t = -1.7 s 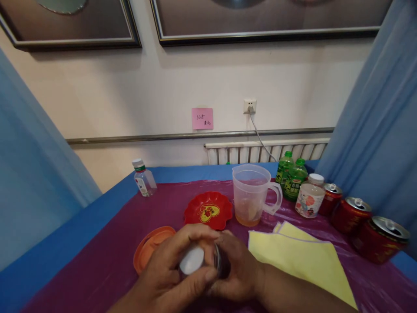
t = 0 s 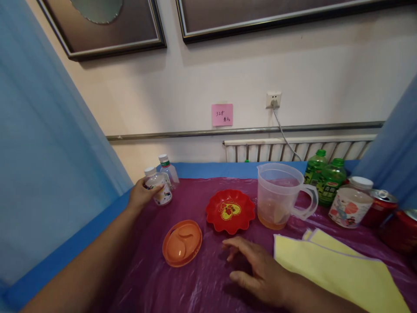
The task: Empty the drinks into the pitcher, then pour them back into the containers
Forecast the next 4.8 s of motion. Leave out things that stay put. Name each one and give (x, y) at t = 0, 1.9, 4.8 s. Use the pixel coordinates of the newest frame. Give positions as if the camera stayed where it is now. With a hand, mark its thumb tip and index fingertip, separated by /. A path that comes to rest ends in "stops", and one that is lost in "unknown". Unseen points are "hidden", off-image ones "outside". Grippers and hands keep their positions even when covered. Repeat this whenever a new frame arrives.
clear bottle with pink peach label: (350, 203) (374, 207) (271, 177)
white cap of peach-label bottle: (361, 183) (415, 180) hidden
left hand: (164, 184)/(156, 180) (228, 286)/(235, 264) unknown
right hand: (231, 277)/(223, 247) (348, 213)/(361, 210) (274, 173)/(264, 173)

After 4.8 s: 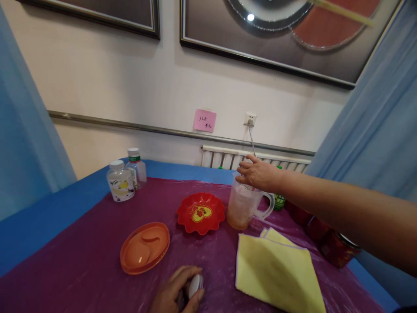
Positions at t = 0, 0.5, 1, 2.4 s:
clear bottle with pink peach label: (246, 184) (249, 183) (270, 177) (214, 249)
white cap of peach-label bottle: hidden hidden (199, 281) (206, 240)
right hand: (247, 182)/(239, 181) (255, 178)/(247, 176) (273, 187)/(271, 169) (210, 287)/(209, 236)

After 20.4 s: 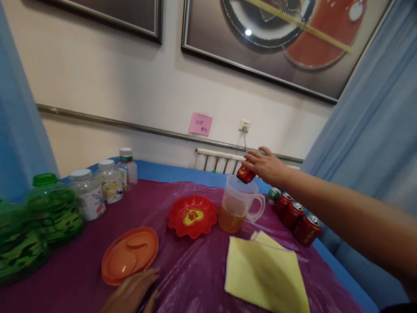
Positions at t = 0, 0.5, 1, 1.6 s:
red drink can: (248, 171) (244, 177) (257, 167) (195, 246)
right hand: (254, 169)/(243, 164) (249, 173)/(240, 171) (252, 177)/(257, 165) (192, 277)/(200, 235)

